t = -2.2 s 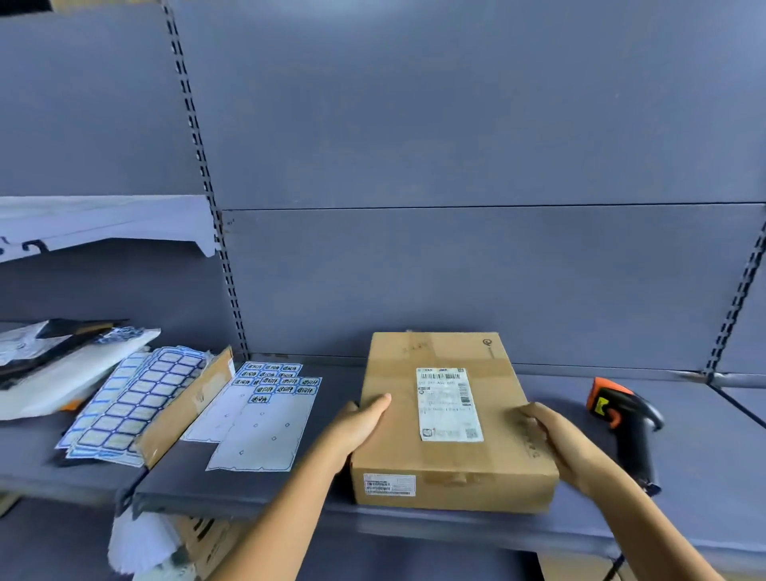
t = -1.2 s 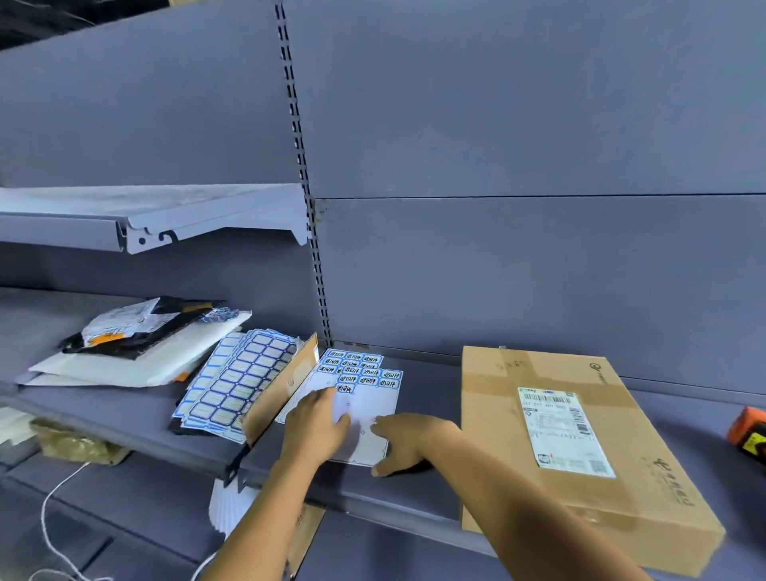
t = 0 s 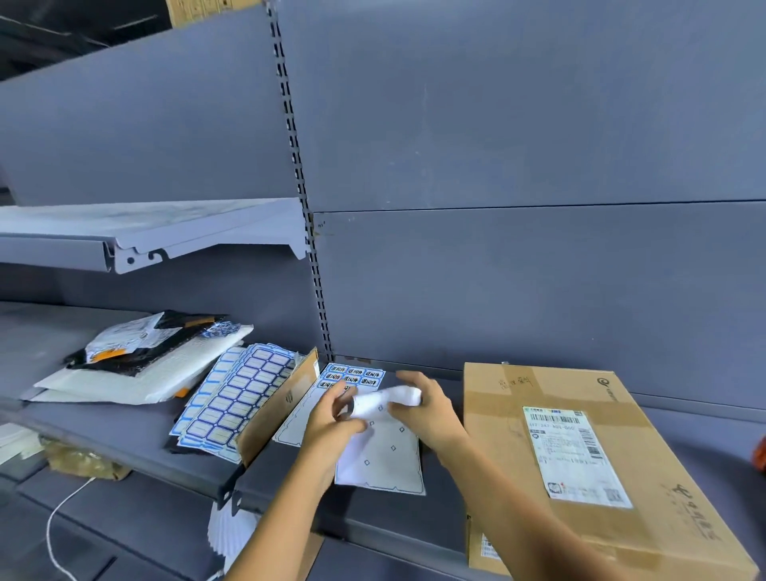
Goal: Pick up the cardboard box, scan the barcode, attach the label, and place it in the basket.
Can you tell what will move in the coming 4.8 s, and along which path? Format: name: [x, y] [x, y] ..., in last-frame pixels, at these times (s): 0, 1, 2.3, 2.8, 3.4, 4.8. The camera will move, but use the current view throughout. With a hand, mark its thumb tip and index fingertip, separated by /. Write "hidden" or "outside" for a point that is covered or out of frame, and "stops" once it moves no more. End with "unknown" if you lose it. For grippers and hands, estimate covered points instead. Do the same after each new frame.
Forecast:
white sticker sheet with blue labels: [381, 438] [373, 422] [368, 428] [376, 428] [393, 410] [357, 423]
small blue-bordered label: hidden [354, 385] [373, 396] [377, 395] [430, 385] [419, 364]
small blue-bordered label: hidden [409, 370] hidden hidden hidden [376, 392]
left hand: [359, 425]/[348, 379] [350, 403]/[354, 389] [363, 408]/[370, 419] [369, 406]/[367, 418] [364, 402]/[371, 405] [371, 375]/[371, 393]
right hand: [388, 406]/[390, 377] [401, 378]/[407, 349] [376, 394]/[382, 396] [386, 389]/[393, 400] [407, 381]/[405, 391] [429, 363]/[427, 373]

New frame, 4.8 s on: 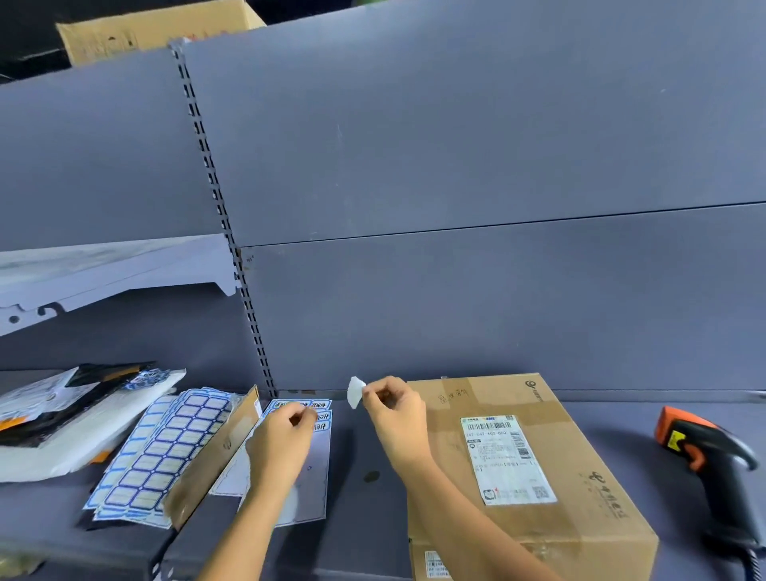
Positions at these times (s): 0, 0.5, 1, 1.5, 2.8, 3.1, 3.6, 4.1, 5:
brown cardboard box: [517, 473] [517, 473] [517, 473] [517, 473] [517, 473] [523, 472] [727, 563] hidden hidden
small blue-bordered label: [356, 392] [373, 390] [406, 395] [567, 425] [578, 437] [589, 435] outside hidden hidden
left hand: [310, 409]/[311, 428] [362, 386]/[370, 398] [391, 387]/[398, 400] [506, 437]/[514, 424] [529, 431]/[491, 391] [458, 467]/[438, 477] outside outside unknown
right hand: [365, 390]/[363, 400] [375, 394]/[383, 406] [417, 391]/[419, 401] [578, 422]/[587, 426] [589, 448]/[596, 471] [588, 455]/[599, 461] outside unknown

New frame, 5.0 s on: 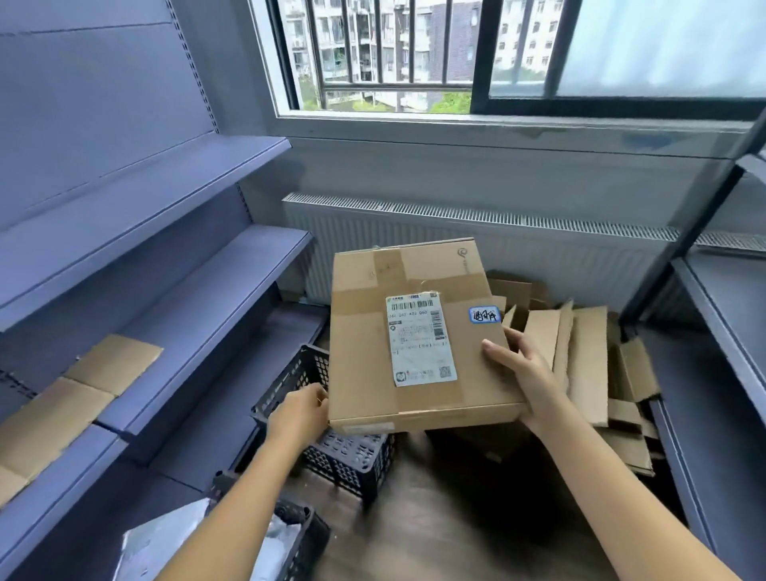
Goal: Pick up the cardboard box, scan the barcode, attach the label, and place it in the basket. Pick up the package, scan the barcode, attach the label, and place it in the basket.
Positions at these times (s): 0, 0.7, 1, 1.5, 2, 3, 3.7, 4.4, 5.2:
brown cardboard box: [419, 335] [339, 277] [304, 286] [307, 310] [324, 356] [350, 417] [347, 434] [325, 423] [325, 423]
small blue-bordered label: [483, 315] [374, 252] [332, 258] [320, 280] [335, 329] [356, 392] [356, 410] [343, 402] hidden
left hand: [316, 399]/[326, 401] [284, 356]/[288, 360] [257, 374]/[262, 376] [305, 390]/[307, 394] [316, 383]/[318, 403] [355, 439]/[356, 444] [367, 452]/[353, 460] [336, 432]/[333, 430] outside
right hand: [480, 344]/[487, 327] [375, 265]/[377, 259] [339, 267]/[338, 263] [332, 285]/[327, 285] [345, 340]/[342, 338] [368, 402]/[369, 400] [378, 422]/[370, 423] [346, 424]/[340, 429] [181, 552]/[194, 549]

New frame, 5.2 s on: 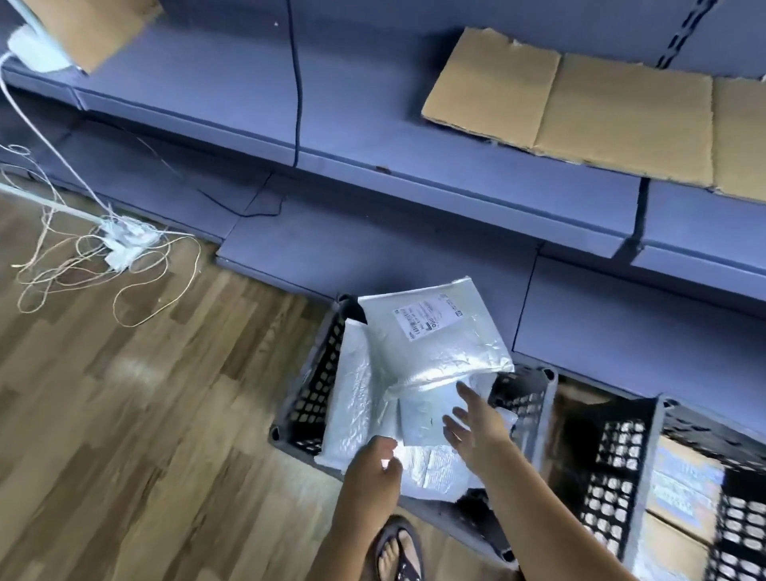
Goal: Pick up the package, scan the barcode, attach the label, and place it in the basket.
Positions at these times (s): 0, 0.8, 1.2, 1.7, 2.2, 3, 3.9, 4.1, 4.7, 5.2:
white padded mailer package: [433, 333] [431, 351] [440, 330] [493, 291] outside outside outside outside outside outside
left hand: [391, 455]/[399, 440] [357, 427]/[366, 425] [324, 439]/[335, 437] outside outside outside outside unknown
right hand: [451, 388]/[455, 393] [421, 367]/[417, 381] [453, 390]/[441, 381] unknown

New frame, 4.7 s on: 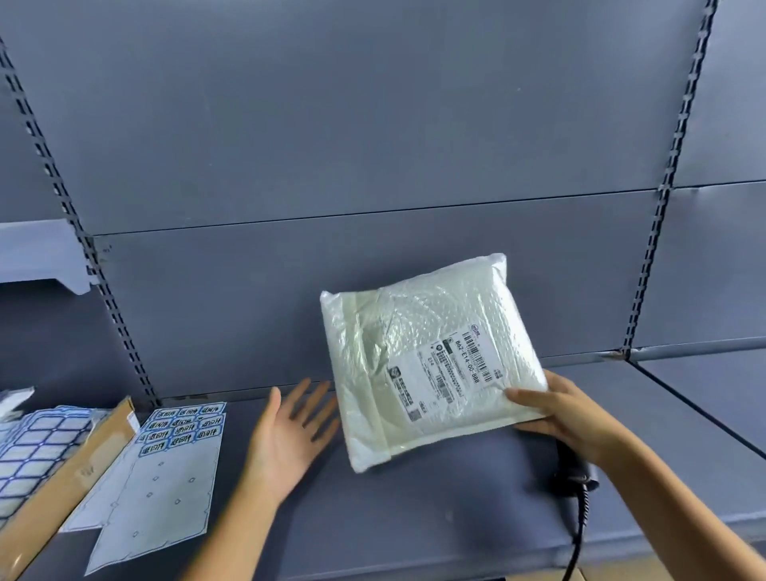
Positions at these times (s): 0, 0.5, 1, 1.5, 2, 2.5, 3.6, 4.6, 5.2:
white sticker sheet with blue labels: [162, 489] [162, 489] [162, 489] [162, 489] [162, 489] [162, 489] [162, 489] [221, 496] [249, 507]
small blue-bordered label: [207, 434] [207, 434] [207, 434] [207, 434] [207, 434] [207, 434] [207, 434] [252, 439] [274, 442]
white padded mailer package: [431, 359] [425, 363] [414, 360] [417, 358] [419, 359] [420, 360] [419, 444] [411, 440] [411, 440]
black and orange barcode scanner: [572, 455] [572, 455] [571, 424] [484, 371] [502, 368] [569, 416] [560, 408] stops
left hand: [294, 381]/[318, 378] [356, 385]/[356, 368] [383, 427]/[375, 410] [386, 403]/[386, 395] [387, 404]/[386, 393] [387, 402]/[385, 393] [328, 423]/[321, 413] [264, 499]/[253, 452] [287, 443]/[262, 412]
right hand: [500, 397]/[494, 377] [529, 337]/[536, 329] [541, 417]/[548, 422] [466, 383]/[474, 370] [482, 379]/[495, 369] [552, 406]/[552, 422] [460, 451]/[470, 405] [272, 467]/[274, 463] [273, 520]/[286, 483]

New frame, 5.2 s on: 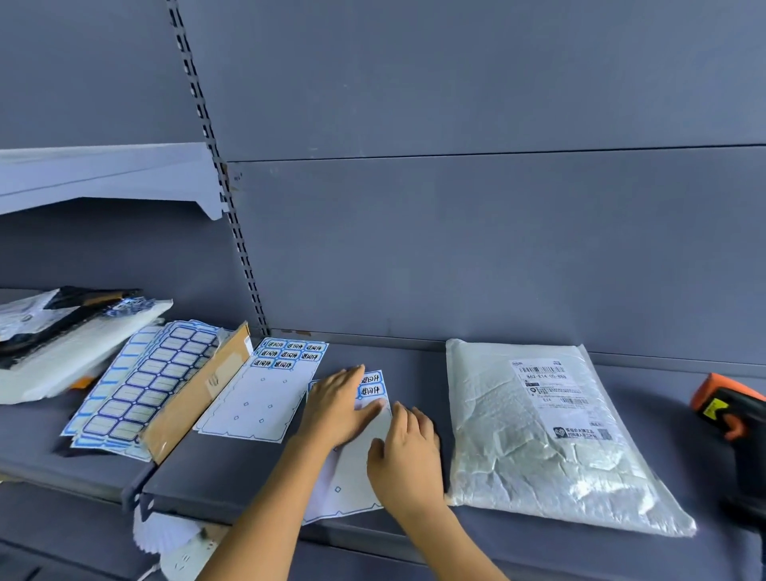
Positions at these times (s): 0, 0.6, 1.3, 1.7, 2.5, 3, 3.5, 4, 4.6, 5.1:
white sticker sheet with blue labels: [349, 449] [357, 451] [359, 451] [362, 447] [360, 449] [369, 433] stops
small blue-bordered label: [372, 391] [375, 389] [379, 387] [378, 391] [358, 380] [381, 377] [510, 344] [596, 372] [590, 380] [592, 381]
left hand: [390, 397]/[362, 360] [383, 397]/[376, 385] [377, 385]/[376, 388] [374, 386]/[372, 391] [350, 375]/[348, 379] [370, 381]/[376, 376] [434, 380]/[439, 374] [580, 406]/[555, 395] [587, 399]/[578, 373] [587, 401]/[572, 371]
right hand: [373, 468]/[385, 435] [385, 401]/[385, 397] [382, 395]/[379, 400] [383, 396]/[382, 404] [388, 400]/[384, 405] [387, 381]/[384, 400] [524, 348]/[518, 363] [616, 381]/[612, 395] [610, 386]/[609, 399] [628, 389]/[617, 385]

